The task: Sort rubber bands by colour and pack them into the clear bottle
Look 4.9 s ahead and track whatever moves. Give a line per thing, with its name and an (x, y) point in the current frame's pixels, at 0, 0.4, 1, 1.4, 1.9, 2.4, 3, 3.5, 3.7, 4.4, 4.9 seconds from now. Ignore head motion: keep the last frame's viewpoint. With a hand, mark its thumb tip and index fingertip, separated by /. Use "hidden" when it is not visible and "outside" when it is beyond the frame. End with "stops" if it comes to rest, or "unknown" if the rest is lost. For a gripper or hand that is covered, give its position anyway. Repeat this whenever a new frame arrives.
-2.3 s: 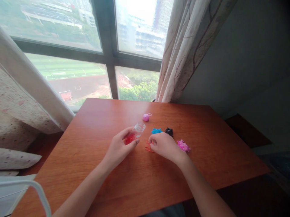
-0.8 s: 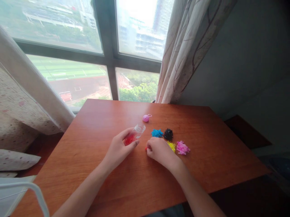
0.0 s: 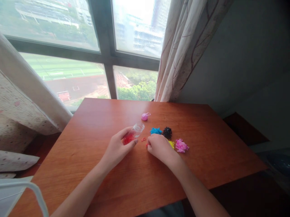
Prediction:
clear plastic bottle: (134, 134) (133, 133) (135, 135) (140, 141) (141, 142) (140, 139) stops
red rubber bands: (146, 145) (142, 139) (154, 133) (150, 138) hidden hidden hidden hidden hidden hidden hidden
bunch of yellow rubber bands: (171, 144) (171, 144) (171, 144) (171, 144) (171, 144) (171, 144) (171, 144) (171, 144) (171, 144) (167, 149) (166, 149)
left hand: (138, 139)/(137, 131) (138, 139)/(137, 130) (138, 141)/(139, 132) (138, 145)/(145, 136) (143, 147)/(146, 137) (144, 146)/(144, 136) (144, 146)/(145, 135) (144, 146)/(145, 135) stops
right hand: (150, 144)/(150, 146) (146, 140)/(144, 141) (153, 135)/(151, 136) (152, 137)/(149, 138) (157, 137)/(152, 137) (176, 143)/(171, 140) (175, 159)/(174, 153) (174, 153)/(174, 145) (171, 148)/(173, 140) (170, 152)/(168, 146) (175, 154)/(169, 147)

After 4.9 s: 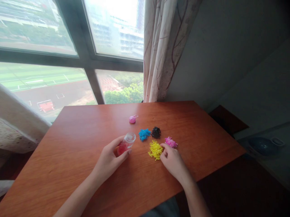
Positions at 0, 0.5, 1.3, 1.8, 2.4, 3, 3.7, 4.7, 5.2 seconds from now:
clear plastic bottle: (126, 144) (127, 144) (127, 144) (129, 146) (138, 153) (136, 153) (134, 153) (133, 154) (132, 153)
bunch of yellow rubber bands: (155, 150) (154, 150) (158, 147) (159, 146) (155, 133) (153, 136) (150, 138) (147, 141) (144, 141)
left hand: (131, 149)/(131, 138) (130, 150)/(130, 138) (130, 150)/(130, 139) (131, 151)/(132, 141) (137, 159)/(140, 152) (135, 159)/(137, 155) (135, 160)/(138, 156) (136, 160)/(138, 157) (136, 156)/(135, 156)
right hand: (165, 153)/(160, 147) (151, 153)/(153, 142) (148, 149)/(150, 152) (153, 140)/(155, 148) (158, 121)/(157, 128) (156, 124)/(154, 129) (149, 127)/(149, 126) (155, 124)/(150, 134) (152, 126)/(145, 135)

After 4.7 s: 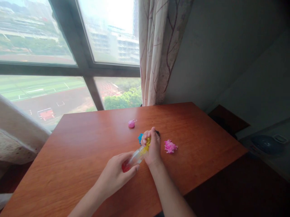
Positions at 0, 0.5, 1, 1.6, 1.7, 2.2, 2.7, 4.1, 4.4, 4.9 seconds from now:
bunch of yellow rubber bands: (146, 146) (143, 146) (142, 148) (141, 151) (142, 150) (142, 150) (140, 152) (137, 154) stops
left hand: (137, 166)/(139, 162) (137, 162)/(136, 162) (136, 161)/(134, 161) (136, 161)/(135, 160) (136, 161)/(136, 159) (135, 160)/(137, 156) (136, 160)/(137, 157) (136, 162)/(138, 154) (136, 166)/(139, 155) (136, 166)/(140, 157)
right hand: (154, 128)/(149, 138) (150, 130)/(144, 140) (142, 141)/(142, 140) (141, 144)/(144, 144) (143, 144)/(144, 143) (143, 140)/(144, 135) (144, 140)/(144, 139) (145, 136)/(146, 135) (150, 132)/(150, 132) (153, 129)/(148, 133)

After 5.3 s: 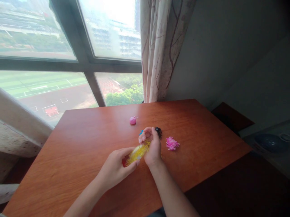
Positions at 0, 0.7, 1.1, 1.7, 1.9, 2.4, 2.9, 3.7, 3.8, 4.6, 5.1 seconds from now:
clear plastic bottle: (135, 156) (133, 154) (134, 158) (136, 158) (137, 159) (136, 157) (133, 154) (133, 151) (132, 150) (131, 149) (132, 151)
bunch of yellow rubber bands: (138, 153) (136, 151) (138, 155) (139, 156) (139, 157) (138, 154) (135, 152) (134, 149) (133, 148) (132, 148) (132, 151)
left hand: (137, 161)/(140, 154) (136, 159)/(136, 159) (136, 164)/(137, 163) (137, 167)/(142, 160) (137, 166)/(141, 157) (136, 163)/(140, 157) (137, 159)/(138, 152) (136, 157)/(137, 144) (135, 155)/(137, 143) (134, 154)/(136, 144) (133, 156)/(138, 145)
right hand: (153, 127)/(146, 133) (150, 128)/(135, 138) (154, 125)/(145, 129) (156, 125)/(149, 129) (157, 125)/(153, 130) (155, 127)/(142, 131) (144, 135)/(129, 137) (162, 154)/(161, 153) (162, 155)/(159, 154) (150, 156)/(144, 156) (147, 144)/(144, 142)

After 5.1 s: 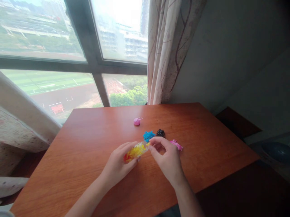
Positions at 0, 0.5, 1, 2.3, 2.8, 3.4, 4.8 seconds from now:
bunch of yellow rubber bands: (136, 151) (137, 152) (134, 157) (133, 150) (133, 150) (133, 151) (134, 157)
bunch of pink rubber bands: (177, 145) (177, 145) (177, 145) (177, 145) (173, 146) hidden (161, 134)
left hand: (137, 157)/(142, 146) (136, 157)/(142, 146) (136, 161)/(144, 150) (138, 153)/(139, 141) (138, 154)/(139, 143) (139, 155)/(139, 143) (140, 160)/(143, 148)
right hand: (151, 146)/(149, 144) (155, 149)/(146, 148) (152, 166)/(137, 152) (175, 140)/(174, 135) (166, 143)/(169, 143) (168, 136)/(173, 143) (161, 125)/(162, 131)

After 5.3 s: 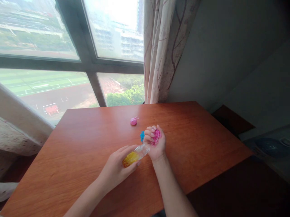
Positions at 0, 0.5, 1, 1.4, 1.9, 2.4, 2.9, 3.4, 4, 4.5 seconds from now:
clear plastic bottle: (136, 156) (136, 156) (135, 156) (135, 159) (133, 156) (132, 155) (130, 154) (129, 155) (129, 157) (129, 153)
bunch of pink rubber bands: (155, 137) (155, 137) (151, 140) (150, 142) (148, 142) (146, 142) (144, 142) (142, 144) (141, 149) (139, 144)
left hand: (137, 161)/(140, 149) (137, 162)/(140, 151) (137, 161)/(140, 151) (135, 164)/(140, 154) (138, 159)/(140, 151) (137, 157)/(139, 150) (136, 157)/(138, 147) (136, 157)/(138, 147) (133, 161)/(137, 149) (136, 155)/(137, 150)
right hand: (157, 126)/(157, 131) (157, 123)/(156, 130) (155, 124)/(151, 131) (156, 125)/(151, 135) (156, 126)/(151, 136) (151, 128)/(148, 136) (145, 130)/(144, 132) (142, 132)/(142, 131) (142, 129)/(139, 134) (142, 130)/(139, 130)

